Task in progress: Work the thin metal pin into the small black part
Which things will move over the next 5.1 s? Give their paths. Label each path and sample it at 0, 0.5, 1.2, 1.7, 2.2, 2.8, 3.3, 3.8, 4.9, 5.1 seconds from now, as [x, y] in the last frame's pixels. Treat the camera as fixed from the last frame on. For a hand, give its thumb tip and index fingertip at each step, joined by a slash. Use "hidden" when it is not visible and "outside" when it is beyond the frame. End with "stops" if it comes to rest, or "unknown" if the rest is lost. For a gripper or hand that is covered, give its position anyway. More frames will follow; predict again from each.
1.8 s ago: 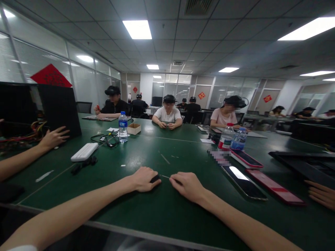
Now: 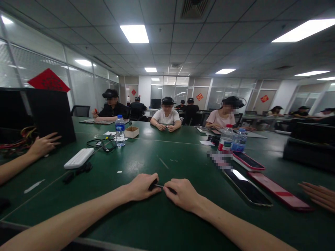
left hand: [159, 189]/[156, 183] [155, 187]/[157, 180] [153, 187]/[154, 181] [155, 181]/[154, 177] [157, 184]/[155, 179] [157, 186]/[154, 183] [157, 187]/[153, 184] [157, 187]/[153, 186] [157, 189]/[152, 189] [157, 189]/[151, 189]
right hand: [165, 188]/[165, 190] [165, 186]/[166, 187] [166, 188]/[166, 189] [168, 183]/[170, 185] [167, 186]/[167, 188] stops

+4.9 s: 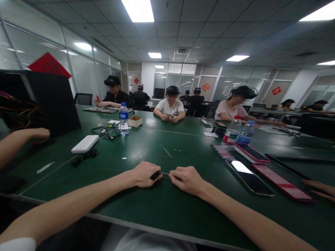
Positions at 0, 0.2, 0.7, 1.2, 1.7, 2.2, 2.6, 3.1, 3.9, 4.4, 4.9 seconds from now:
thin metal pin tool with black handle: [170, 175] [170, 175] [168, 181] [171, 174] [172, 173] [170, 176] [170, 176] [172, 181] [170, 177] [170, 177] [161, 206]
right hand: [171, 176]/[170, 177] [171, 176]/[171, 178] [171, 184]/[170, 185] [173, 176]/[173, 176] [174, 175]/[173, 175] [172, 177]/[172, 179] [172, 177]/[172, 178] [171, 182]/[172, 187] [171, 178]/[171, 180] [171, 178]/[170, 180] [165, 203]/[169, 205]

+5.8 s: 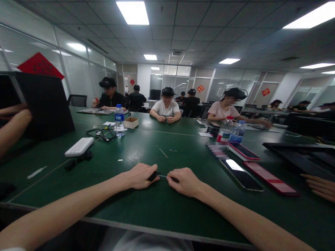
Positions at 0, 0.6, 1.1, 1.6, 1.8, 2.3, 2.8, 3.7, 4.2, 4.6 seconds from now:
small black part: [152, 176] [153, 176] [153, 177] [152, 177] [153, 175] [152, 175] [153, 177] [153, 174] [157, 169] [156, 173]
thin metal pin tool with black handle: [167, 177] [168, 176] [168, 177] [168, 177] [167, 185] [167, 179] [166, 179] [167, 176] [169, 172] [167, 176]
left hand: [158, 178]/[154, 174] [158, 179]/[154, 174] [158, 179]/[154, 175] [158, 179]/[153, 176] [158, 177]/[153, 175] [159, 177]/[157, 174] [159, 180]/[156, 175] [159, 179]/[160, 171] [158, 173]/[162, 165] [157, 176]/[159, 169]
right hand: [169, 178]/[169, 181] [168, 178]/[169, 180] [168, 178]/[170, 180] [169, 179]/[169, 181] [168, 187]/[168, 189] [168, 181]/[168, 184] [166, 180]/[166, 183] [167, 177]/[167, 179] [168, 174]/[167, 176] [167, 177]/[167, 180]

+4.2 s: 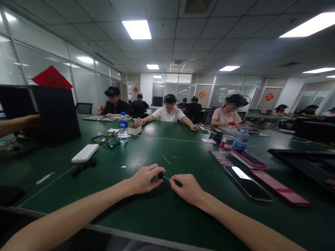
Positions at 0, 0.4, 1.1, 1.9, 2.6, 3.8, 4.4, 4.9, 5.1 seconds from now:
small black part: [159, 176] [159, 180] [156, 180] [156, 181] [155, 180] [138, 188] [139, 190] [142, 172] [154, 164]
thin metal pin tool with black handle: [171, 180] [170, 184] [170, 183] [171, 182] [171, 181] [184, 196] [183, 195] [176, 170] [173, 164]
left hand: [160, 180]/[164, 172] [160, 183]/[162, 177] [159, 183]/[162, 178] [159, 182]/[159, 178] [159, 183]/[160, 179] [143, 190]/[142, 186] [144, 192]/[143, 188] [147, 177]/[146, 176] [160, 167]/[160, 166]
right hand: [171, 181]/[170, 184] [170, 185]/[169, 188] [171, 183]/[171, 186] [172, 182]/[173, 186] [172, 182]/[173, 186] [184, 200]/[184, 196] [186, 200]/[186, 200] [181, 175]/[176, 171] [175, 167]/[172, 165]

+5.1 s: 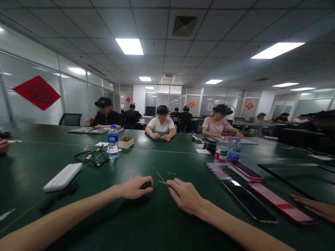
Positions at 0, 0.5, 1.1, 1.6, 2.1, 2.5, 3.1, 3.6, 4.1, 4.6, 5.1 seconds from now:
small black part: [146, 185] [154, 189] [154, 191] [154, 187] [154, 191] stops
thin metal pin tool with black handle: [167, 184] [169, 187] [168, 191] [161, 211] [169, 186] [168, 189] [167, 190] [168, 188] [167, 191] stops
left hand: [152, 190]/[153, 188] [160, 194]/[159, 190] [160, 194]/[158, 192] [160, 189]/[155, 189] [160, 193]/[155, 192] stops
right hand: [170, 188]/[167, 185] [170, 187]/[172, 191] [168, 191]/[169, 194] [163, 209]/[166, 209] [171, 187]/[173, 188] [170, 190]/[170, 189] [169, 191]/[169, 191] [169, 190]/[170, 191] [168, 192]/[169, 193] [168, 192]/[168, 192] [169, 195]/[168, 195]

